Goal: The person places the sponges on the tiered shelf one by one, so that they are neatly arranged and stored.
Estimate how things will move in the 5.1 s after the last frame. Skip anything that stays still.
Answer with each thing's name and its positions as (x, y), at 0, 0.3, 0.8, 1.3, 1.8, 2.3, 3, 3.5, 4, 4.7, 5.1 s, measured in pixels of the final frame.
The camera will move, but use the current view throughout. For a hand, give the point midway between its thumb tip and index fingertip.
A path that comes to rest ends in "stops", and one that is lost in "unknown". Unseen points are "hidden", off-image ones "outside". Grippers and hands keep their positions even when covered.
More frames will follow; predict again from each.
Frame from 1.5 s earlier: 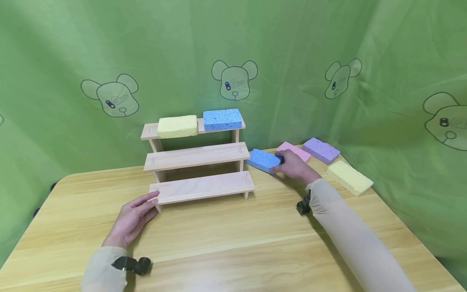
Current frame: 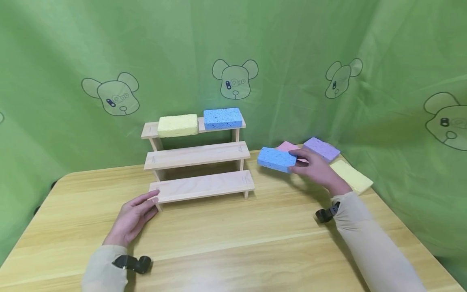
blue sponge: (277, 160) (279, 160) (281, 158) (280, 156) (279, 154) (268, 153) (258, 153) (252, 153) (243, 153) (235, 151) (229, 152)
right hand: (300, 160) (302, 160) (304, 159) (304, 155) (303, 154) (293, 152) (282, 151) (276, 151) (268, 151) (260, 149) (254, 149)

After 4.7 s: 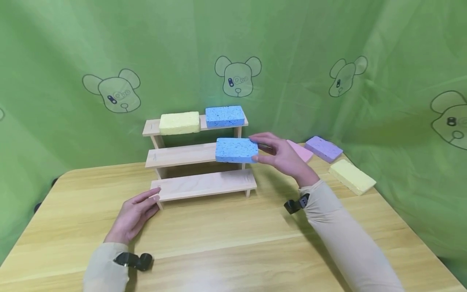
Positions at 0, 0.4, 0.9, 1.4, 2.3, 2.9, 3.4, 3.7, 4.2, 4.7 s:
blue sponge: (237, 150) (231, 150) (225, 151) (219, 153) (207, 154) (199, 155) (188, 155) (184, 156) stops
right hand: (262, 148) (256, 147) (250, 148) (243, 149) (232, 149) (224, 150) (214, 151) (210, 151) stops

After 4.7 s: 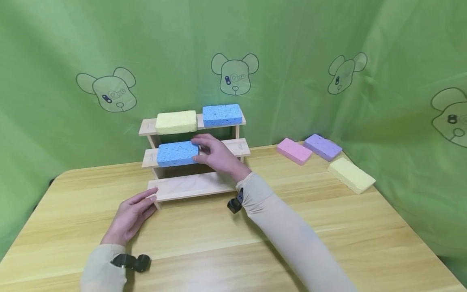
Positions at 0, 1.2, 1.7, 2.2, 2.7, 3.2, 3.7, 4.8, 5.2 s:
right hand: (204, 149) (240, 153) (266, 152) (290, 153) (311, 153) (316, 157) (316, 154) (312, 154) (311, 157)

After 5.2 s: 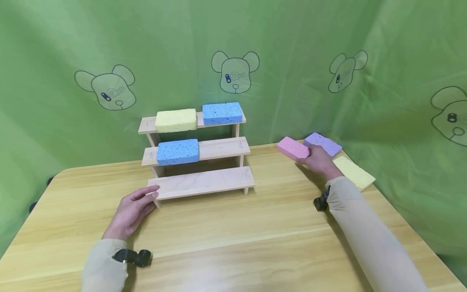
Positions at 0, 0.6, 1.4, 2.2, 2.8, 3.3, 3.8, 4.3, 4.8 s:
pink sponge: (294, 149) (294, 151) (299, 152) (290, 155) (288, 156) (288, 158) (286, 158) (289, 154) (280, 155)

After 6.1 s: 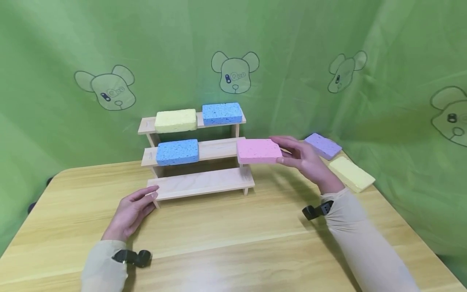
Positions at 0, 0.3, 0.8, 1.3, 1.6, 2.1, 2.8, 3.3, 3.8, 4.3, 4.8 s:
pink sponge: (259, 151) (255, 151) (247, 150) (240, 148) (237, 150) (234, 149) (230, 148) (227, 147) stops
right hand: (284, 149) (280, 149) (273, 148) (266, 146) (263, 147) (260, 147) (256, 145) (254, 143) (250, 144) (251, 144) (262, 144)

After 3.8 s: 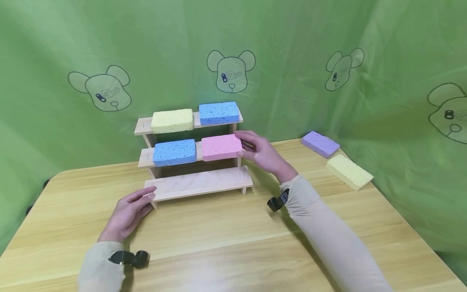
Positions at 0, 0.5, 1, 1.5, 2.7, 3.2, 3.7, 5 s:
right hand: (247, 143) (249, 143) (259, 143) (280, 146) (318, 160) (336, 167) (357, 165) (367, 175)

